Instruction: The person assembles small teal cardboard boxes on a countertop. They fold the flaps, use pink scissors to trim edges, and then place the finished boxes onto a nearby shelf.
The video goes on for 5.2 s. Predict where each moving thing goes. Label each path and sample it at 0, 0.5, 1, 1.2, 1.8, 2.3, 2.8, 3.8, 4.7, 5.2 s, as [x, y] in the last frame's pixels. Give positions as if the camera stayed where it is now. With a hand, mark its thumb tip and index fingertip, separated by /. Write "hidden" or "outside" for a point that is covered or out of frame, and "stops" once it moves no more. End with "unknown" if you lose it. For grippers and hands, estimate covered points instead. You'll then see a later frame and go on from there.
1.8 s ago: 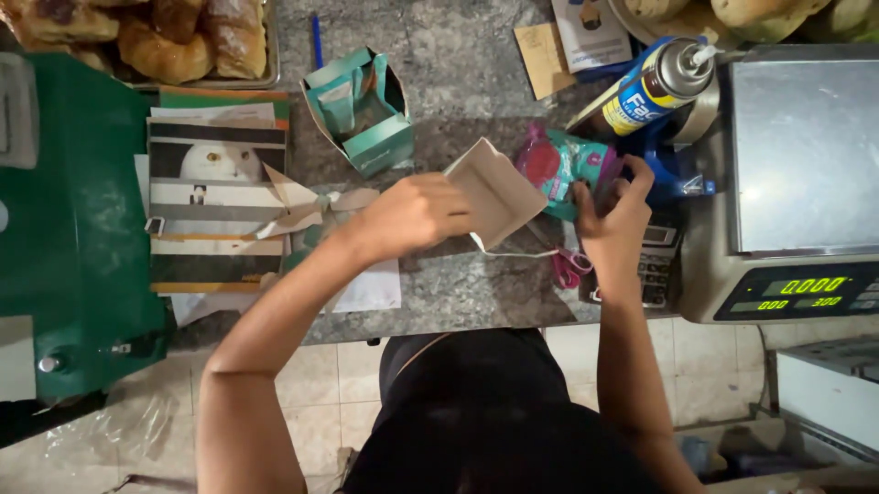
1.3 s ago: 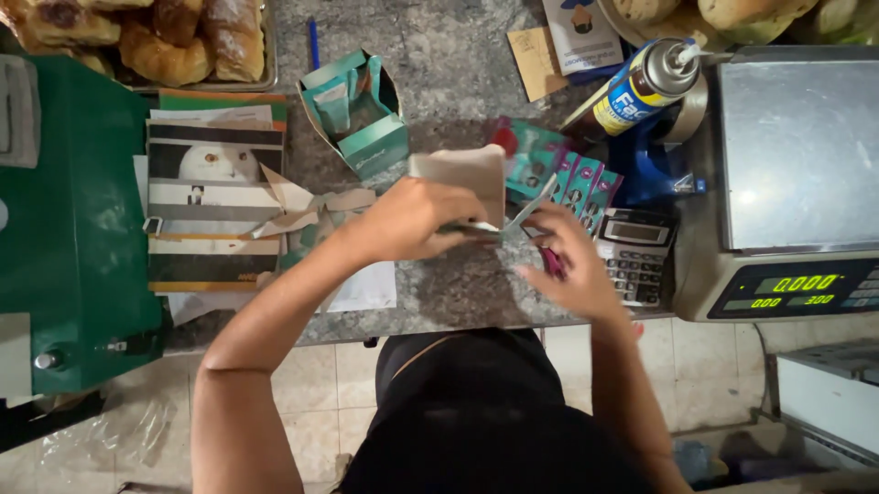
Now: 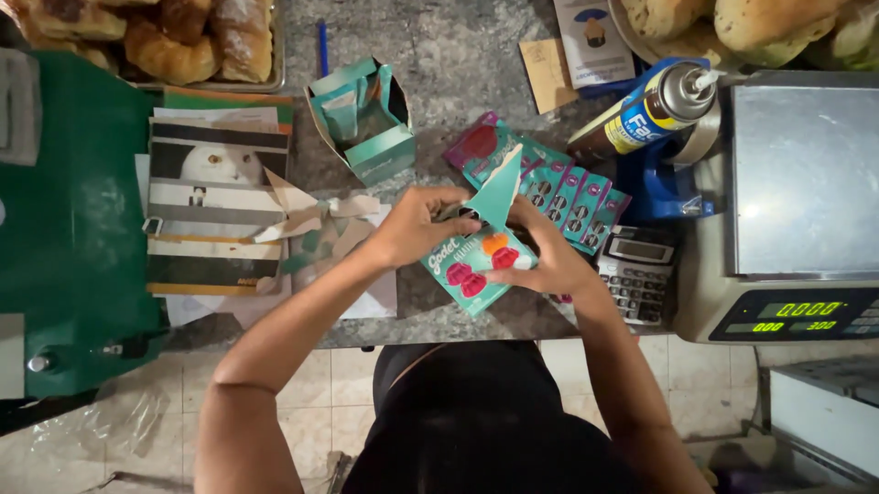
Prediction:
teal Godet gelatin cardboard box: [479, 258] [479, 257] [477, 271] [476, 287] [493, 305] [492, 291] [465, 236] [450, 230] [485, 235] [456, 227]
left hand: [487, 226]/[489, 203] [484, 210]/[476, 188] [479, 217]/[481, 205] [482, 225]/[485, 215] [471, 254]/[495, 218] [437, 313]/[484, 211] [466, 244]/[464, 193] [464, 241]/[478, 216] [493, 291]/[495, 267] [491, 288]/[478, 271]
right hand: [486, 275]/[482, 220] [496, 243]/[484, 221] [491, 274]/[489, 235] [497, 324]/[498, 255] [533, 384]/[544, 276] [523, 364]/[543, 260] [464, 305]/[505, 224] [565, 293]/[572, 277] [531, 309]/[539, 229] unknown

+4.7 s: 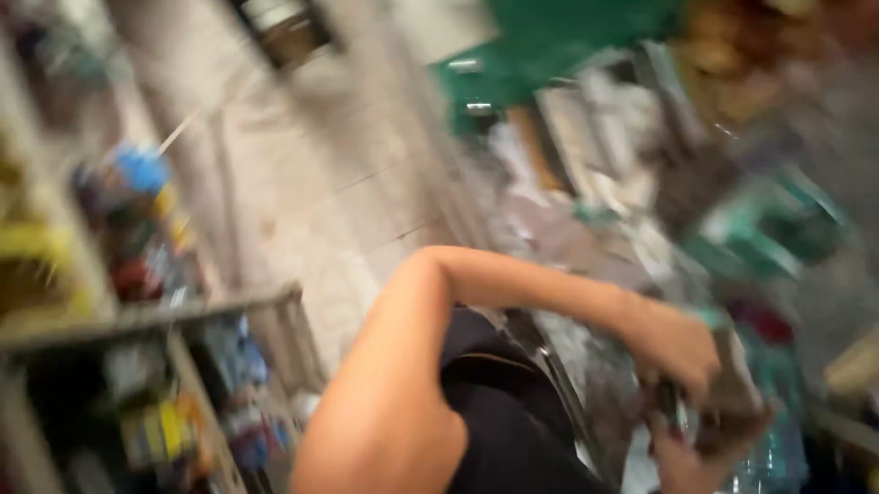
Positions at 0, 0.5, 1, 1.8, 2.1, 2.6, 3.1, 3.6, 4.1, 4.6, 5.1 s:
teal Godet gelatin cardboard box: [720, 377] [710, 346] [715, 373] [747, 391] [733, 382] [736, 392] [719, 382] [711, 383] [716, 392] [704, 381] [695, 382]
pink scissors: hidden hidden hidden [668, 436] [657, 456] [708, 464] [701, 449] [699, 448] [691, 453] [670, 444] [679, 440]
left hand: [664, 405]/[684, 397] [652, 399]/[674, 383] [669, 389]/[723, 402] [717, 405]/[819, 418] [676, 371]/[770, 403] [686, 380]/[782, 422] [670, 367]/[778, 421] [664, 366]/[769, 428] [671, 367]/[781, 437] [641, 419]/[697, 323] [629, 405]/[689, 330]

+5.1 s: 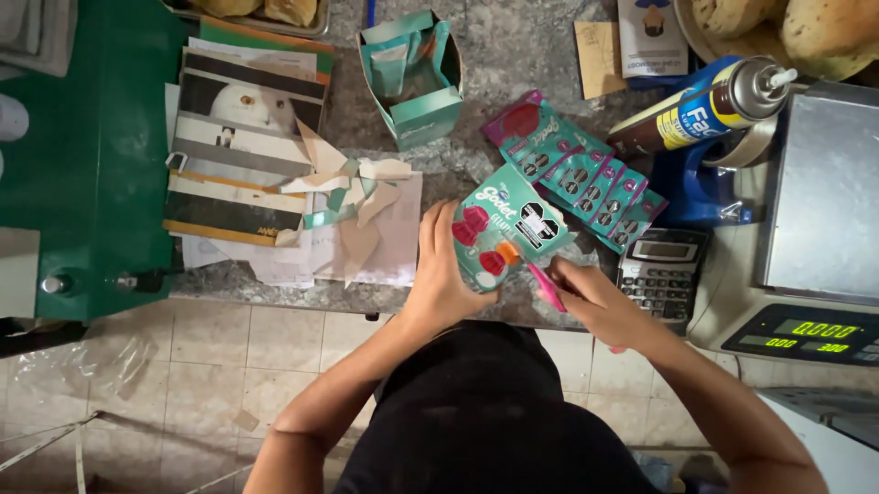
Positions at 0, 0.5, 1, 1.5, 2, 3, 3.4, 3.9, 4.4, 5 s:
teal Godet gelatin cardboard box: [505, 228] [508, 229] [514, 225] [517, 222] [520, 215] [519, 198] [538, 214] [549, 212] [550, 210] [558, 204]
pink scissors: [540, 279] [540, 281] [544, 276] [548, 274] [551, 275] [549, 282] [577, 277] [564, 266] [562, 275] [572, 278]
left hand: [495, 292]/[457, 205] [494, 292]/[461, 206] [496, 291]/[468, 203] [503, 295]/[469, 201] [493, 291]/[472, 194] [475, 274]/[482, 175] [493, 290]/[496, 185] [512, 290]/[501, 180] [524, 286]/[499, 191] [539, 277]/[516, 188]
right hand: [543, 294]/[559, 307] [542, 293]/[558, 305] [546, 287]/[562, 303] [556, 291]/[571, 304] [557, 292]/[573, 303] [552, 308]/[552, 311] [596, 301]/[602, 314] [579, 289]/[583, 303] [582, 298]/[581, 312] [587, 299]/[591, 321]

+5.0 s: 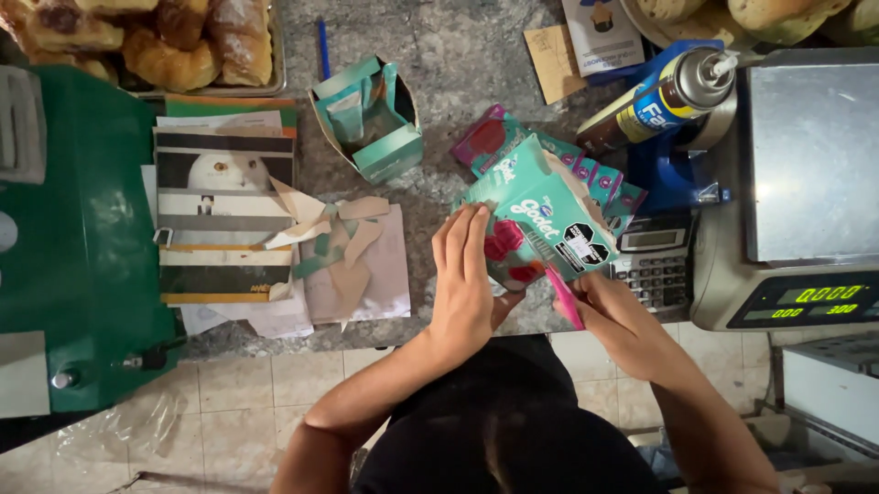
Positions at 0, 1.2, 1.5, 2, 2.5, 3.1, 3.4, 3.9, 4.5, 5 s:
teal Godet gelatin cardboard box: [530, 217] [536, 208] [500, 181] [493, 204] [515, 242] [520, 251] [524, 245] [524, 252] [517, 244] [509, 226]
pink scissors: [558, 285] [561, 268] [555, 274] [548, 253] hidden hidden hidden hidden hidden [540, 265]
left hand: [526, 289]/[484, 211] [518, 280]/[496, 195] [491, 261]/[463, 185] [493, 272]/[422, 178] [516, 313]/[498, 250] [517, 297]/[508, 265] [509, 279]/[505, 258] [511, 313]/[464, 228] [503, 287]/[473, 197] [503, 268]/[476, 194]
right hand: [575, 304]/[583, 325] [560, 276]/[577, 302] [560, 299]/[567, 310] [554, 266]/[564, 256] [592, 211]/[572, 202] [529, 217]/[499, 224] [530, 217]/[500, 217] [545, 260]/[533, 264] [553, 279]/[526, 276] [523, 217]/[522, 186]

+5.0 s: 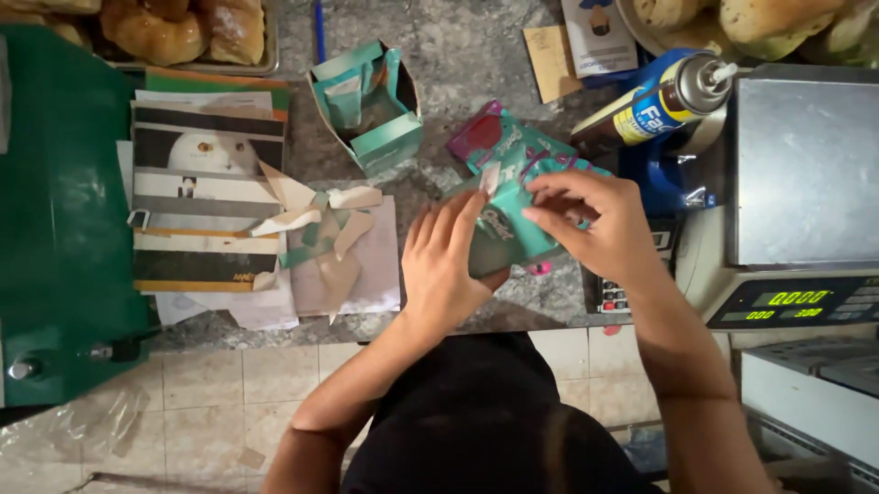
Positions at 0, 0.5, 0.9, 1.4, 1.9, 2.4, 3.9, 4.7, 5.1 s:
teal Godet gelatin cardboard box: [512, 226] [512, 246] [491, 279] [484, 283] [491, 289] [491, 294] [502, 298] [493, 296] [489, 303]
left hand: [501, 268]/[482, 193] [526, 254]/[523, 192] [508, 261]/[501, 247] [513, 256]/[507, 247] [515, 278]/[510, 263] [500, 283]/[504, 260] [512, 293]/[510, 286] [509, 282]/[508, 262] [503, 291]/[508, 278]
right hand: [528, 217]/[528, 186] [517, 230]/[519, 212] [506, 251]/[506, 250] [511, 252]/[510, 252] [517, 248]/[520, 247] [509, 264]/[504, 258] [519, 284]/[518, 283] [523, 267]/[520, 262] [525, 283]/[520, 284]

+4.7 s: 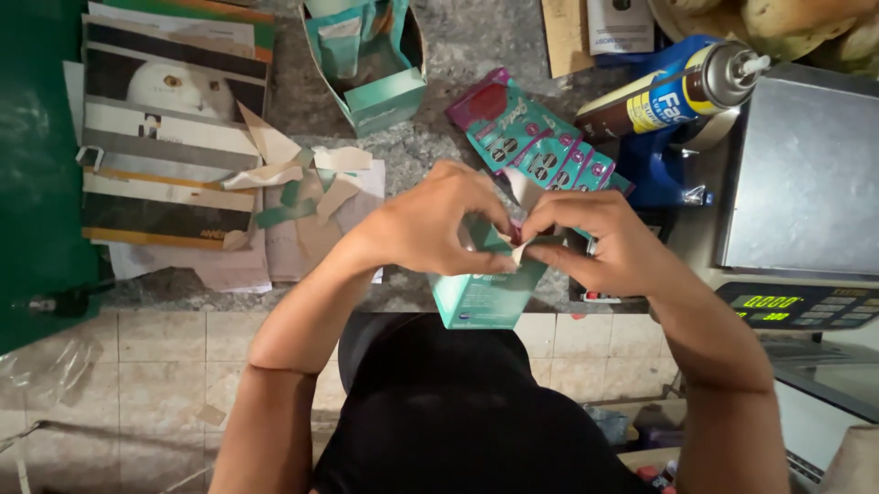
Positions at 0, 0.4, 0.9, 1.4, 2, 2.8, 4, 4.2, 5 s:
teal Godet gelatin cardboard box: [489, 277] [485, 285] [482, 278] [471, 285] [478, 292] [472, 287] [439, 305] [454, 304] [451, 354]
pink scissors: [515, 235] [515, 235] [515, 235] [515, 235] [515, 235] [515, 235] [525, 238] [528, 244] [531, 254]
torn teal cardboard strip: hidden [532, 280] [522, 268] [521, 274] [542, 265] [636, 236] [442, 106] stops
left hand: [509, 265]/[508, 244] [502, 274]/[507, 260] [497, 268]/[501, 247] [497, 270]/[500, 256] [505, 269]/[504, 252] [485, 268]/[486, 252] [436, 296]/[442, 249] [447, 291]/[450, 244] [446, 357]/[526, 255]
right hand: [524, 250]/[521, 244] [526, 267]/[520, 267] [519, 255]/[520, 253] [528, 245]/[510, 259] [531, 274]/[528, 253] [609, 218]/[620, 202] [525, 246]/[533, 233] [533, 255]/[538, 241] [516, 278]/[543, 227]

